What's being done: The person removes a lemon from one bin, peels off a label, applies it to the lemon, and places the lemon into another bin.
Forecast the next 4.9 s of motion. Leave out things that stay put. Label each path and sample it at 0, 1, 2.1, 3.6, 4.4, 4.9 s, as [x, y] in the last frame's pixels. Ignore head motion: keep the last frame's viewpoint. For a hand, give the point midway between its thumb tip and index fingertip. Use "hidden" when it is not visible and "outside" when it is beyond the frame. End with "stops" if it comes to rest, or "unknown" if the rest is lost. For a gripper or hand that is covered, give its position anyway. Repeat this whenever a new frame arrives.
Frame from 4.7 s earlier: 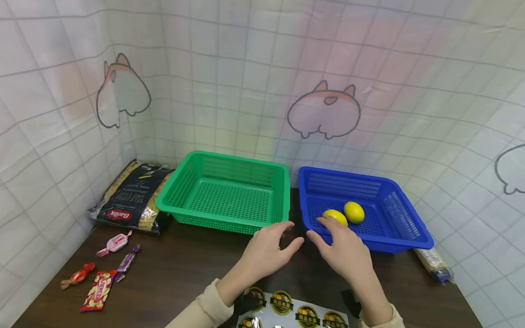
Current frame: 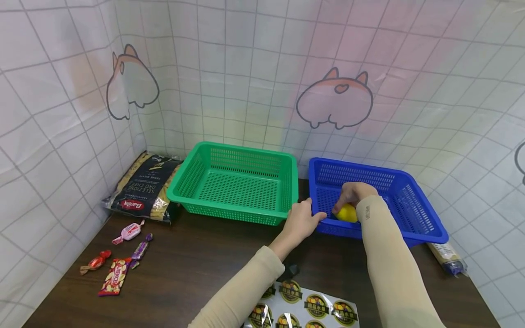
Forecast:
yellow lemon: [346, 213] [341, 195] [338, 221] [314, 258] [312, 257] [311, 254]
left hand: [318, 206] [316, 203] [315, 204] [309, 250] stops
right hand: [334, 207] [327, 189] [324, 215] [305, 250] [311, 241] [298, 279]

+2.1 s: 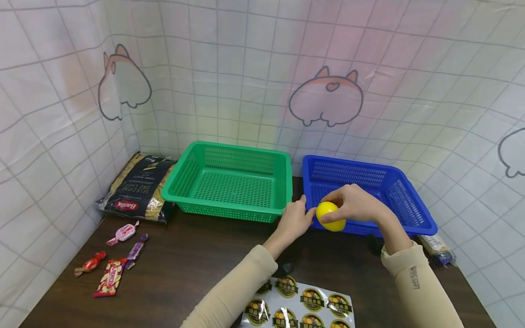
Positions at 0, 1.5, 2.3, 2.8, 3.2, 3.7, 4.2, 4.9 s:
yellow lemon: [331, 216] [308, 253] [306, 252] [306, 250] stops
left hand: [309, 201] [304, 245] [306, 248] [305, 246] [304, 244] stops
right hand: [317, 211] [300, 246] [306, 237] [293, 274] [285, 274] [282, 276] [283, 279] [285, 280]

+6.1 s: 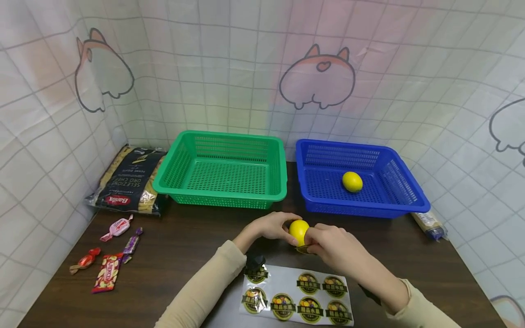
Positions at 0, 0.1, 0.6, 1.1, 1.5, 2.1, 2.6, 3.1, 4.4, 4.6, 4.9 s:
round black and gold fruit label: [303, 249] [307, 245] [308, 236] [307, 232] [306, 233] [305, 232] [304, 232] [305, 231] [304, 234] stops
right hand: [305, 246] [308, 242] [306, 227] [303, 222] [302, 224] [301, 224] [301, 223] [301, 223] [300, 227] stops

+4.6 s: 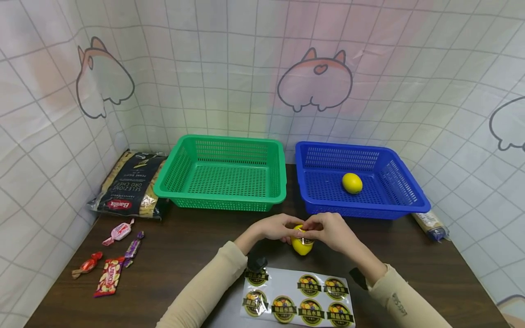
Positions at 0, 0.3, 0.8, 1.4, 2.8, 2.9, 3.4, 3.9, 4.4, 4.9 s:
yellow lemon: [302, 240] [302, 241] [302, 241] [300, 241] [300, 241] [301, 241] [300, 244] [296, 244] [293, 237] [285, 228]
round black and gold fruit label: [305, 237] [305, 238] [304, 239] [303, 240] [302, 239] [303, 239] [302, 242] [298, 243] [294, 237] [285, 227]
left hand: [304, 227] [303, 228] [302, 229] [300, 229] [298, 229] [298, 228] [298, 234] [300, 235] [295, 228] [287, 218]
right hand: [301, 230] [303, 230] [303, 230] [302, 229] [304, 230] [304, 230] [304, 232] [301, 234] [301, 225] [296, 218]

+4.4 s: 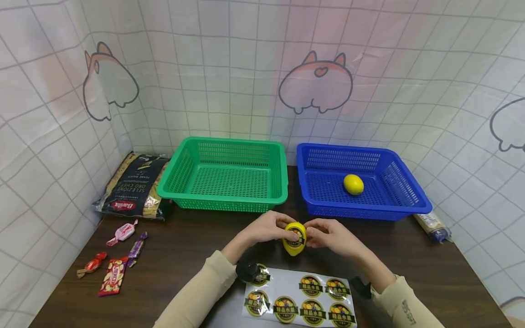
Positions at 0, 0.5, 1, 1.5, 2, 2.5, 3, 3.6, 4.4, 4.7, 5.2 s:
yellow lemon: [294, 238] [287, 228] [281, 207] [274, 182] [267, 168] [249, 151] [241, 151] [235, 158] [225, 176] stops
round black and gold fruit label: [295, 238] [287, 227] [280, 207] [274, 181] [266, 168] [250, 150] [242, 151] [236, 157] [226, 171] stops
left hand: [296, 228] [289, 218] [283, 198] [274, 174] [267, 162] [251, 145] [242, 145] [236, 153] [227, 170] stops
right hand: [302, 226] [298, 219] [286, 200] [284, 190] stops

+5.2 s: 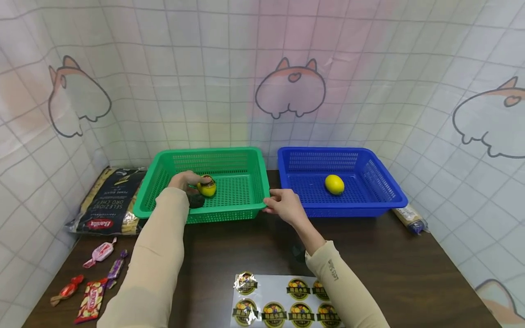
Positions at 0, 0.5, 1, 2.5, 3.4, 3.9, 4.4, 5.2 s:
left hand: [208, 178] [208, 174] [211, 162] [256, 185] [266, 226] [278, 219] [289, 207] [291, 197]
right hand: [266, 193] [265, 194] [265, 194] [264, 195] [272, 222] [284, 236] [293, 236] [296, 194]

